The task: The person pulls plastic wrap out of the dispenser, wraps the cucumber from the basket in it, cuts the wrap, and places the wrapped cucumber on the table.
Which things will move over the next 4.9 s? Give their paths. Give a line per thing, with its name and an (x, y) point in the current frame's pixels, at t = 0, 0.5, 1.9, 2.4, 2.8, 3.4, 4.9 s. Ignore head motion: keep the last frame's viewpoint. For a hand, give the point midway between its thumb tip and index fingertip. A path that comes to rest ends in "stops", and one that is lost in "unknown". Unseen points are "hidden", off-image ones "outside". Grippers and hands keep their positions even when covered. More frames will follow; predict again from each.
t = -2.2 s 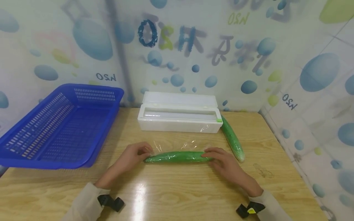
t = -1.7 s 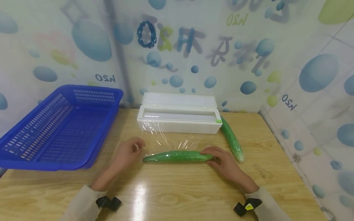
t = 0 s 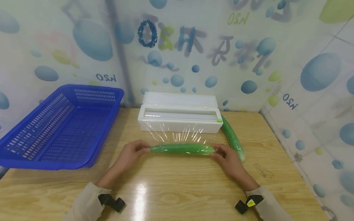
green cucumber: (182, 149) (182, 147) (183, 140) (183, 136) stops
left hand: (147, 148) (146, 144) (145, 138) (145, 136) (146, 135) (147, 134) (163, 120)
right hand: (209, 151) (209, 150) (209, 141) (209, 138) (208, 137) (208, 138) (215, 120)

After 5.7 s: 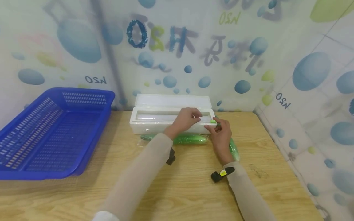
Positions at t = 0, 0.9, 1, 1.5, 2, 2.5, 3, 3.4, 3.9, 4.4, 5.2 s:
small green slide cutter: (213, 122) (213, 121) (213, 121) (212, 121) (211, 121) (210, 121) (204, 122) (202, 122) (199, 121) (198, 121) (190, 122)
left hand: (198, 118) (209, 121) (209, 121) (207, 121) (206, 121) (205, 122) (199, 121) (197, 121) (195, 121) (193, 121) (186, 121)

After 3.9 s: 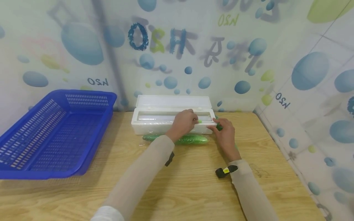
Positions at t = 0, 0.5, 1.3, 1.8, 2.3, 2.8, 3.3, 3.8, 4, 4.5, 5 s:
small green slide cutter: (200, 122) (198, 122) (191, 122) (188, 122) (185, 121) (182, 121) (180, 121) (179, 121) (178, 122) (176, 121) (171, 121)
left hand: (195, 121) (194, 121) (187, 121) (184, 121) (180, 121) (177, 121) (175, 121) (174, 121) (173, 121) (171, 121) (165, 120)

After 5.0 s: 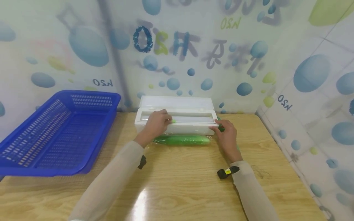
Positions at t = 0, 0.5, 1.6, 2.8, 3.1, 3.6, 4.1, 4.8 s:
small green slide cutter: (174, 122) (171, 121) (166, 121) (159, 121) (157, 121) (156, 120) (150, 120) (144, 119)
left hand: (168, 121) (166, 121) (161, 121) (153, 120) (152, 120) (148, 120) (143, 120) (138, 118)

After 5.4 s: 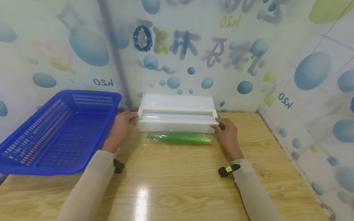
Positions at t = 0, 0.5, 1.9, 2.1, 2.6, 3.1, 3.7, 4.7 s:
green cucumber: (179, 138) (179, 138) (180, 141) (179, 146) (179, 161) stops
sheet of clear plastic wrap: (179, 134) (179, 134) (180, 137) (179, 140) (179, 155) (178, 156) stops
left hand: (134, 117) (137, 122) (163, 139) (162, 144) (159, 161) (153, 163) (145, 162) (145, 161)
right hand: (210, 122) (211, 122) (211, 120) (213, 118) (203, 162) stops

